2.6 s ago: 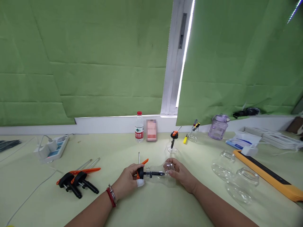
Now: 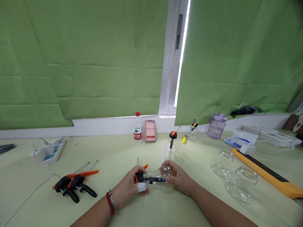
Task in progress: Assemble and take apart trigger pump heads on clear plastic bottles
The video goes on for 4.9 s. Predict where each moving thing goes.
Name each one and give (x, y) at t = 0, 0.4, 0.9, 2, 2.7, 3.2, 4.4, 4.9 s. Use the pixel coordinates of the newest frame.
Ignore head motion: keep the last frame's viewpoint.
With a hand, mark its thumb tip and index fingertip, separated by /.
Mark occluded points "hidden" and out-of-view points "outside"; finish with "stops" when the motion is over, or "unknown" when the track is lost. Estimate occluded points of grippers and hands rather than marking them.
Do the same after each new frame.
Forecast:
left hand: (149, 186)/(147, 174) (151, 190)/(149, 172) (151, 194)/(150, 174) (147, 189)/(146, 172) stops
right hand: (166, 178)/(164, 166) (164, 174)/(163, 170) (167, 161)/(161, 167) (167, 167)/(161, 167) (167, 175)/(161, 166) (168, 182)/(162, 161) (167, 174)/(161, 165) (168, 179)/(162, 161)

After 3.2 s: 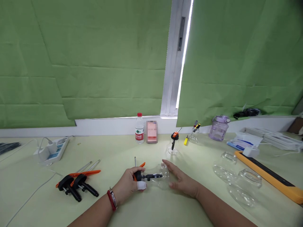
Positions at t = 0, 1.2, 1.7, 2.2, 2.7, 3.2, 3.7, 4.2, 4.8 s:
left hand: (149, 186)/(147, 171) (148, 189)/(147, 172) (148, 188)/(147, 172) (149, 190)/(147, 172) (150, 189)/(148, 172) (149, 191)/(148, 172) (150, 189)/(148, 171) (150, 192)/(149, 172) (149, 189)/(147, 171)
right hand: (169, 183)/(164, 162) (169, 175)/(162, 166) (170, 180)/(163, 162) (168, 172)/(162, 166) (171, 185)/(164, 162) (169, 171)/(161, 167) (170, 187)/(164, 164) (169, 171)/(162, 166) (170, 182)/(164, 164)

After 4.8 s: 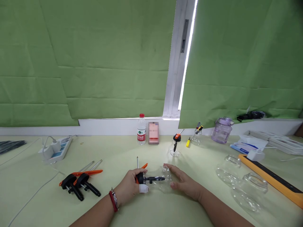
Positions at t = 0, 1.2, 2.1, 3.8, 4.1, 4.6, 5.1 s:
right hand: (171, 184)/(165, 166) (169, 177)/(163, 167) (171, 185)/(165, 166) (170, 187)/(165, 164) (170, 187)/(164, 166) (170, 179)/(165, 178) (172, 171)/(164, 172)

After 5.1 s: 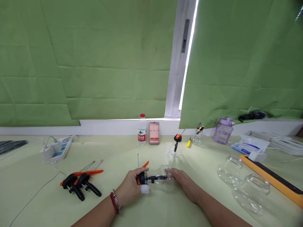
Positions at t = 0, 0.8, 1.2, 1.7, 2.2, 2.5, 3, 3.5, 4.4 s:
right hand: (173, 172)/(165, 172) (173, 174)/(165, 174) (171, 180)/(165, 166) (171, 176)/(168, 178) (172, 185)/(166, 161) (171, 182)/(164, 167) (171, 178)/(166, 178) (171, 181)/(165, 165) (170, 179)/(164, 169)

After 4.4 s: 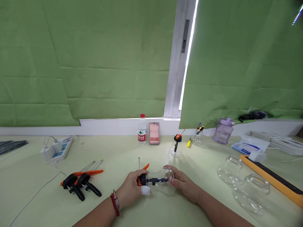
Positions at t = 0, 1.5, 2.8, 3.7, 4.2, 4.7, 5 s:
black and orange trigger pump head: (146, 180) (189, 150) (192, 145) stops
clear plastic bottle: (162, 180) (186, 162) (190, 156) stops
black and orange trigger pump head: (87, 180) (87, 180) (87, 180) (84, 180) (94, 183) (105, 186) (123, 186)
clear plastic bottle: (231, 171) (231, 171) hidden (206, 173) (187, 172) (184, 173) (180, 172)
left hand: (152, 193)/(150, 175) (146, 187)/(148, 164) (115, 168)/(114, 159) (109, 171)/(111, 171) unknown
right hand: (170, 179)/(164, 169) (185, 167)/(186, 157) (212, 152)/(224, 140) (204, 157)/(205, 153) (183, 163)/(185, 153) (180, 166)/(183, 152) (177, 171)/(181, 152)

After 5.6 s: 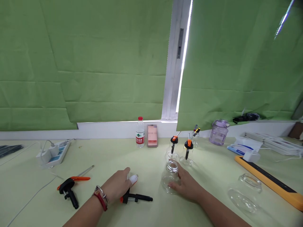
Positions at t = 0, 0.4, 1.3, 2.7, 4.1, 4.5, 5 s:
black and orange trigger pump head: (131, 195) (136, 193) (143, 190) (136, 172) (137, 173) (138, 174) (139, 175)
clear plastic bottle: (170, 177) (169, 176) (166, 176) (175, 168) (171, 175) (169, 176) (167, 177)
left hand: (134, 176)/(131, 177) (135, 210)/(141, 181) (143, 205)/(146, 189) (137, 178)/(138, 169) (138, 181)/(139, 169) stops

